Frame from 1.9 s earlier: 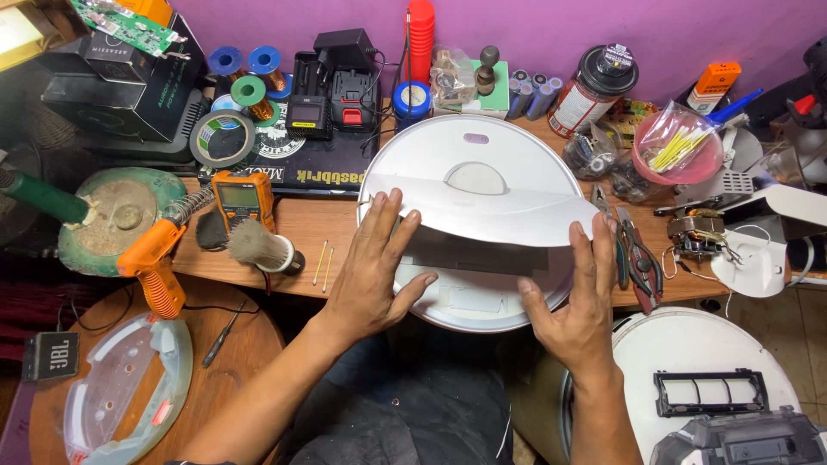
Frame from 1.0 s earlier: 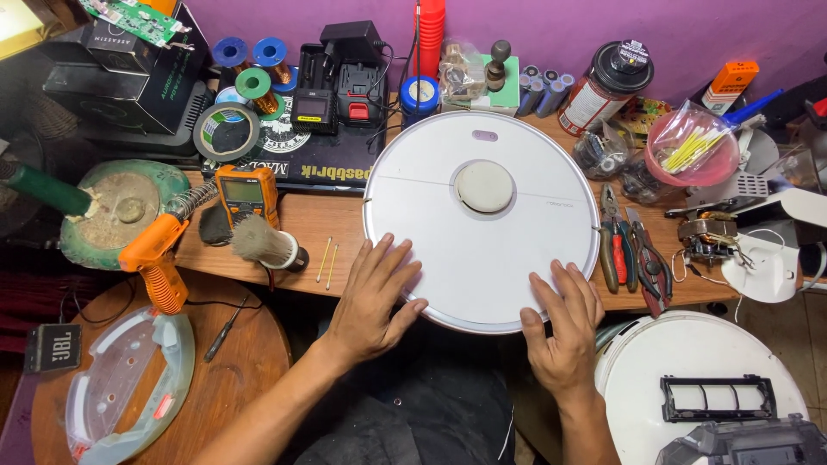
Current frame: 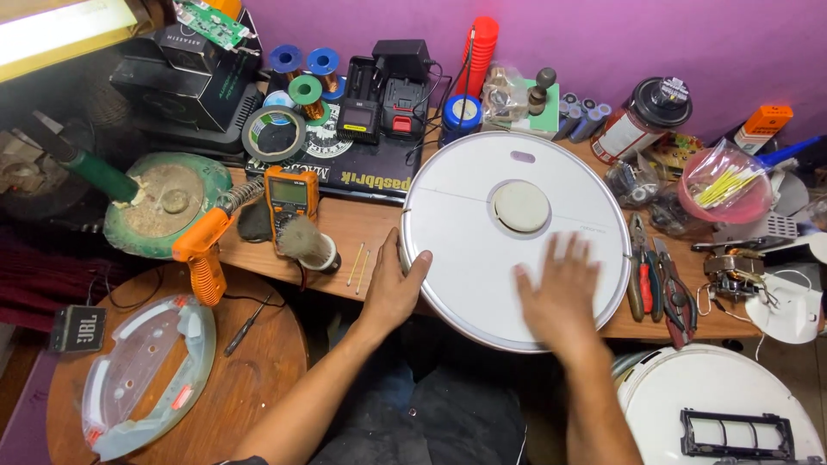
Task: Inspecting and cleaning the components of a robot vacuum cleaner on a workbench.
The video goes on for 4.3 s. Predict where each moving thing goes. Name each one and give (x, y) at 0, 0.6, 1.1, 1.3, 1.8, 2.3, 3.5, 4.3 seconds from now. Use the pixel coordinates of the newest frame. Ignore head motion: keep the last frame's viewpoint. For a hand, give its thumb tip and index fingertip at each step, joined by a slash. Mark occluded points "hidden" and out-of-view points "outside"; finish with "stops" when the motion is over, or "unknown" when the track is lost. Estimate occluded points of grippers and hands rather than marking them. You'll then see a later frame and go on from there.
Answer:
white round robot vacuum: (516, 240) (516, 240) (516, 240) (516, 240) (516, 240) (516, 240) (513, 236) (569, 250)
left hand: (427, 258)/(392, 234) (478, 201)/(457, 172) (514, 307)/(512, 261) (473, 293)/(474, 252) (408, 240)/(400, 192) (563, 281)/(583, 219) (429, 186)/(408, 208) (420, 216)/(434, 221)
right hand: (512, 276)/(547, 247) (491, 159)/(501, 138) (508, 315)/(514, 264) (564, 306)/(568, 270) (619, 281)/(639, 253) (599, 243)/(550, 202) (603, 221)/(602, 248) (678, 261)/(716, 227)

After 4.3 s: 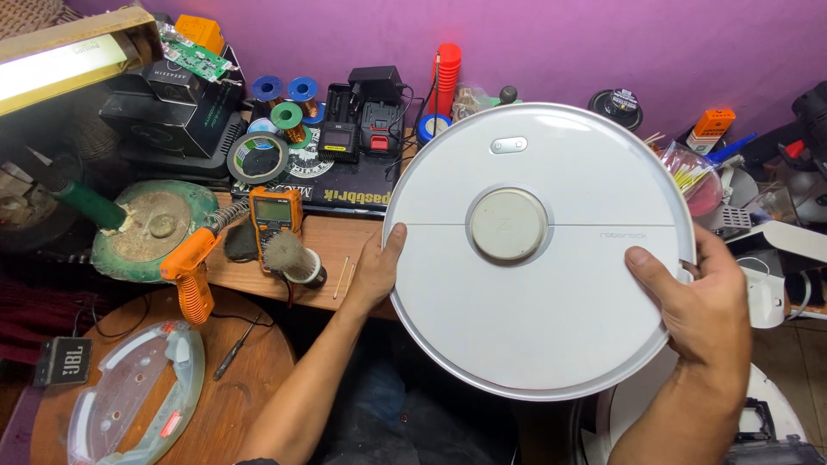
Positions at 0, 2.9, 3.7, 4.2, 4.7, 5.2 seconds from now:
white round robot vacuum: (539, 251) (512, 326) (494, 263) (482, 288) (502, 311) (500, 328)
left hand: (400, 225)/(415, 230) (350, 306)/(388, 294) (349, 278)/(377, 253) (271, 189)/(374, 180) (392, 230)/(404, 219) (391, 311)/(404, 300)

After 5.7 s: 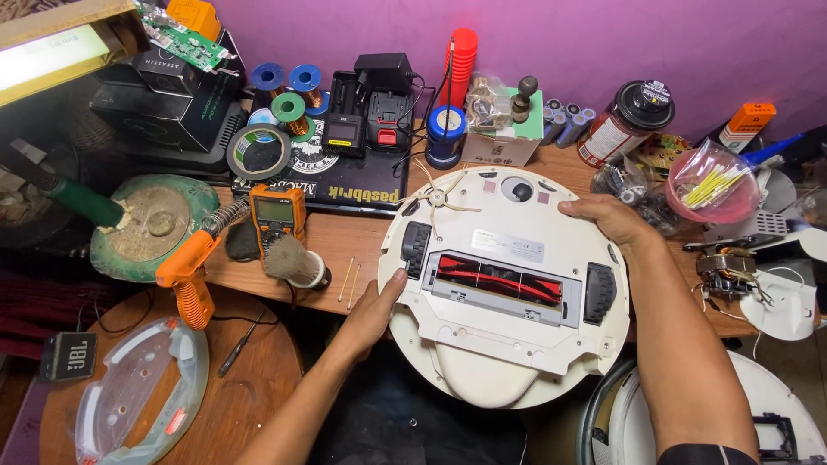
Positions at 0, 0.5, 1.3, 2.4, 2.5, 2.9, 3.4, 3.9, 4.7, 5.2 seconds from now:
white round robot vacuum: (504, 284) (500, 278) (504, 266) (541, 215) stops
translucent curved water tank: (180, 408) (180, 408) (180, 408) (180, 408) (180, 408) (180, 408) (188, 392) (177, 391) (184, 393) (196, 416)
left hand: (403, 271)/(393, 291) (412, 265)/(388, 288) (414, 259)/(389, 281) (300, 381)/(307, 328) (251, 372)/(282, 338) (174, 409)/(200, 384) (133, 404)/(137, 398) (182, 396)/(162, 381) (198, 410)/(187, 405) outside/(109, 451)
right hand: (563, 213)/(560, 208) (551, 191)/(548, 189) (544, 175)/(545, 165) (312, 380)/(294, 344) (290, 382)/(274, 351) (176, 462)/(147, 428) (202, 362)/(203, 339) (165, 376)/(184, 319) (160, 376)/(195, 324) (205, 384)/(223, 362)

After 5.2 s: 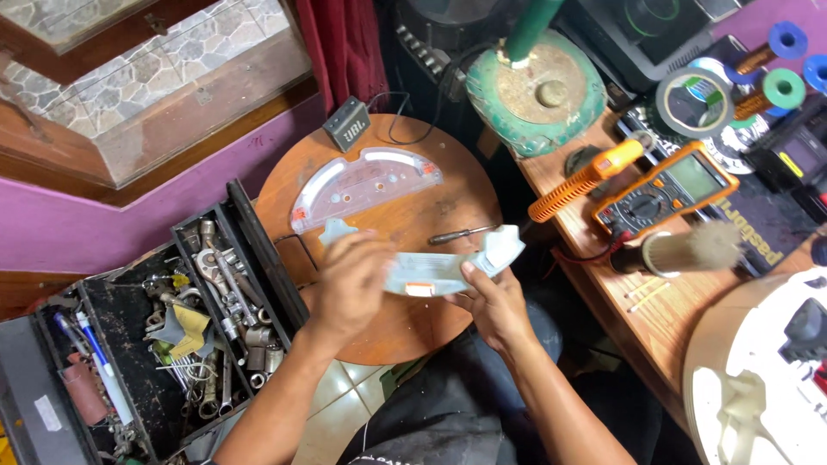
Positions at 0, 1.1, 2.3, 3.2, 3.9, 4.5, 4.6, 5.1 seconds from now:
translucent curved water tank: (421, 273) outside (635, 439) (687, 429) (666, 444) (707, 420) (717, 419) (730, 445)
left hand: (390, 264)/(395, 254) (648, 418)/(671, 416) (685, 383)/(710, 420) (710, 439)/(731, 438) outside (618, 305)/(670, 377) (613, 341)/(668, 357) (693, 420)/(673, 360)
right hand: (465, 264)/(472, 254) outside outside outside outside outside outside outside

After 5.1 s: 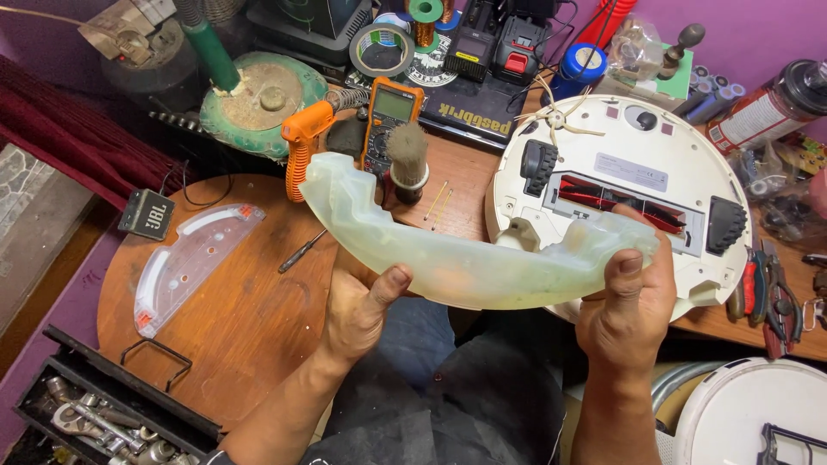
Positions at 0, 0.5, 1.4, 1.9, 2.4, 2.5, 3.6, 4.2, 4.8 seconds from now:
translucent curved water tank: (472, 269) (459, 264) (473, 241) (462, 246) (578, 239) (700, 226) (510, 244) (624, 299) (568, 309)
left hand: (405, 268)/(399, 236) (395, 257)/(387, 210) (457, 272)/(414, 198) (441, 264)/(410, 188) (481, 260)/(461, 188) (465, 237)/(455, 187) (466, 274)/(464, 229) (451, 287)/(438, 256) (435, 254)/(452, 243)
right hand: (625, 257)/(624, 219) (616, 265)/(638, 222) (541, 320)/(621, 319) (533, 342)/(575, 285) (565, 305)/(535, 270) (619, 288)/(595, 248) (723, 361)/(611, 259) (746, 268)/(727, 234) (675, 278)/(670, 244)

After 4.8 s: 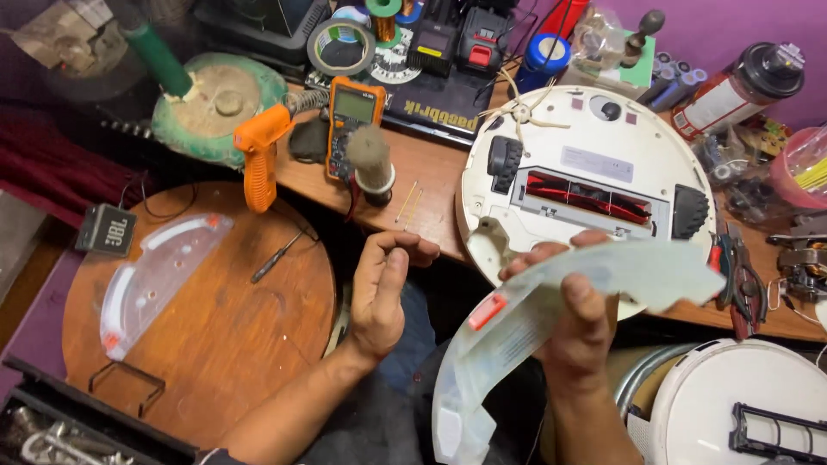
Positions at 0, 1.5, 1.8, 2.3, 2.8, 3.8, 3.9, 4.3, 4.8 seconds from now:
translucent curved water tank: (530, 304) (445, 337) (640, 262) (615, 240) (507, 267) (481, 278) (489, 272) (501, 274) (496, 270)
left hand: (394, 260)/(412, 246) (410, 306)/(443, 296) (360, 171)/(424, 202) (420, 241)/(438, 236) (448, 264)/(460, 240) (459, 261)/(454, 215) (458, 259)/(432, 200) (445, 252)/(424, 208) (398, 225)/(384, 197)
right hand: (627, 265)/(622, 231) (510, 361)/(452, 331) (590, 335)/(578, 275) (540, 297)/(540, 264) (489, 311)/(484, 281) (594, 277)/(494, 257) (658, 307)/(541, 242) (602, 308)/(542, 260) (619, 278)/(553, 251)

